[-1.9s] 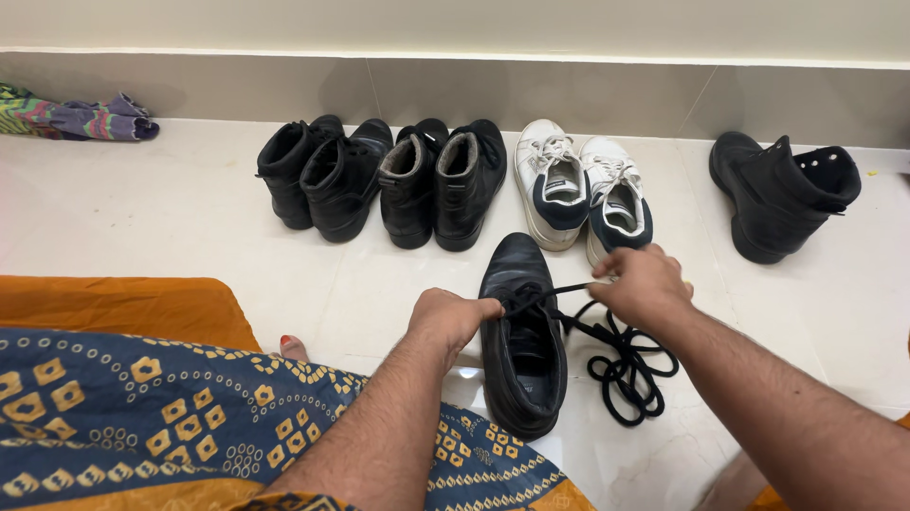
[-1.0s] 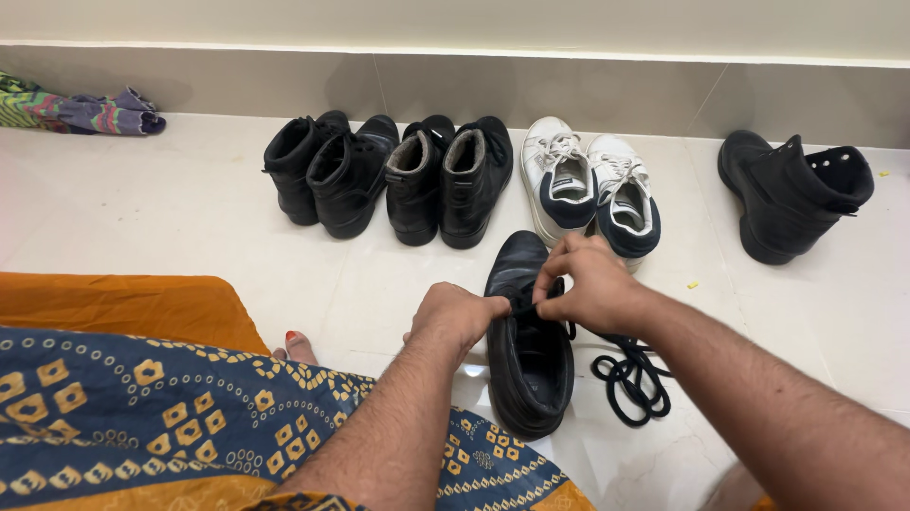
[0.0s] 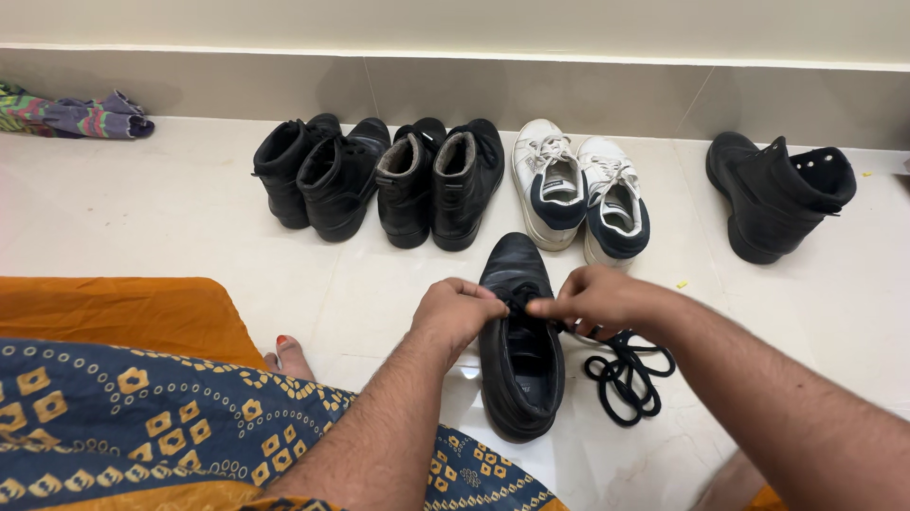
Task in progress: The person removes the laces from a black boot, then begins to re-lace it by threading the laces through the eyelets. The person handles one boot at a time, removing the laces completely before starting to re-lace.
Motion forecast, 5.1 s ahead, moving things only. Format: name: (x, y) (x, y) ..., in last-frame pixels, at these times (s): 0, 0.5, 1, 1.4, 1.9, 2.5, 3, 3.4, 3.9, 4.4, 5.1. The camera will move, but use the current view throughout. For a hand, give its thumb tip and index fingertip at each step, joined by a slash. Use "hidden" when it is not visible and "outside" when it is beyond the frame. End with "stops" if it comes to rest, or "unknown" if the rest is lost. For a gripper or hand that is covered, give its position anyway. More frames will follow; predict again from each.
black shoelace: (572, 326) (582, 339) (580, 329) (543, 305) (519, 301) (556, 308) (525, 294) (492, 293) (556, 310) (522, 292) (463, 319)
left hand: (507, 311)/(496, 302) (539, 340)/(534, 317) (528, 327)/(521, 316) (481, 294)/(471, 292) (460, 297)/(454, 277) (540, 314)/(535, 308) (484, 283)/(484, 287) (431, 289)/(425, 298) (546, 320)/(541, 306) (504, 283)/(500, 289) (393, 296)/(372, 310)
right hand: (536, 311)/(567, 315) (542, 330)/(561, 319) (552, 316)/(562, 315) (553, 307)/(554, 317) (556, 318)/(566, 318) (566, 316)/(572, 320) stops

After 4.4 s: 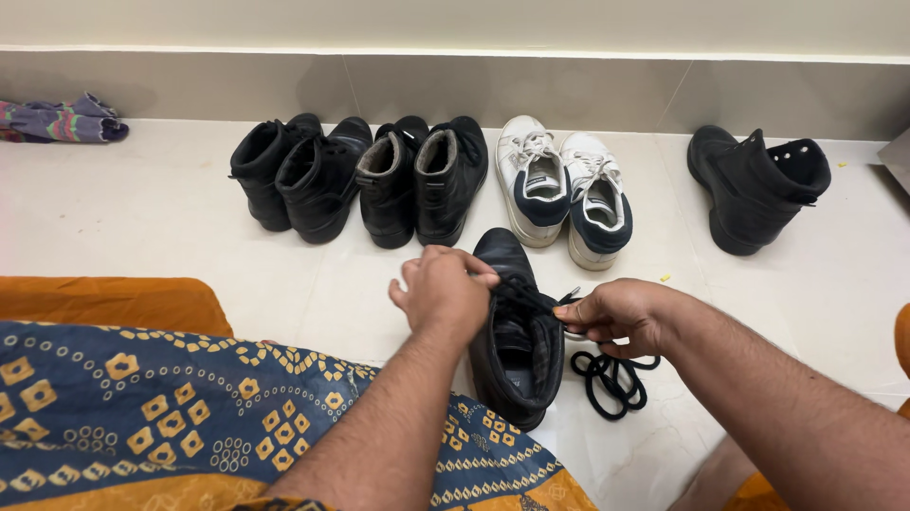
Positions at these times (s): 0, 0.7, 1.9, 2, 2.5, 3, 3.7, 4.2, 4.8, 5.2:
black shoelace: (512, 288) (454, 316) (482, 311) (483, 310) (513, 287) (500, 289) (532, 281) (564, 306) (612, 311) (570, 299)
left hand: (494, 280)/(490, 286) (384, 294)/(363, 309) (477, 309)/(469, 320) (479, 308)/(471, 317) (477, 304)/(466, 315) stops
right hand: (556, 314)/(566, 319) (560, 311)/(572, 317) (503, 320)/(501, 299) (501, 317)/(503, 299) (537, 282)/(543, 279) (507, 282)/(504, 268) (533, 265)/(535, 266) (564, 274)/(580, 262) (507, 306)/(510, 296) (564, 258)/(565, 259)

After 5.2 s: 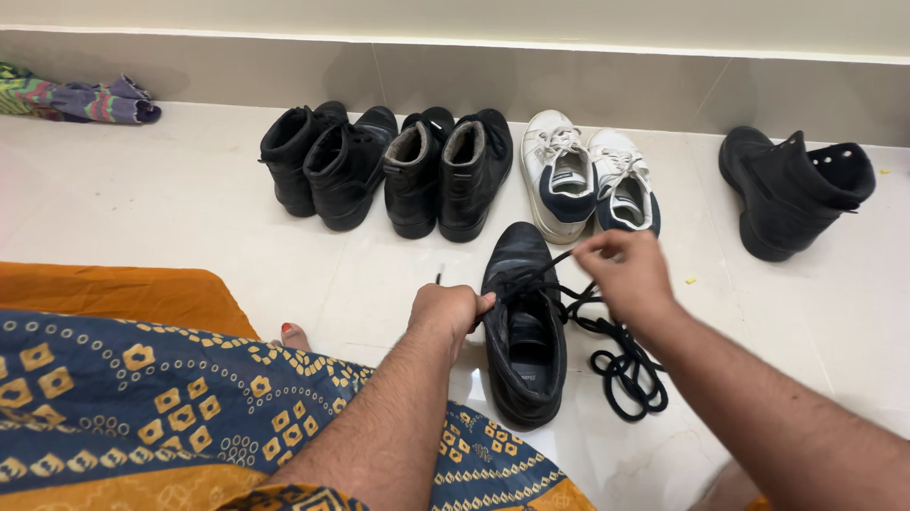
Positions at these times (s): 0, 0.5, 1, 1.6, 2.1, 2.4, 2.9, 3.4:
black shoelace: (583, 298) (595, 316) (613, 349) (608, 308) (602, 344) (625, 308) (611, 312) (595, 322)
left hand: (491, 299)/(474, 311) (492, 301)/(475, 310) (495, 300)/(476, 311) (494, 297)/(474, 310) (495, 297)/(473, 310) (497, 298)/(467, 309) (493, 297)/(473, 311) (511, 300)/(500, 280)
right hand: (578, 256)/(580, 257) (585, 276)/(593, 267) (518, 302)/(518, 291) (616, 252)/(621, 257) (529, 289)/(531, 273) (519, 304)/(518, 289) (574, 240)/(582, 240) (552, 281)/(566, 280)

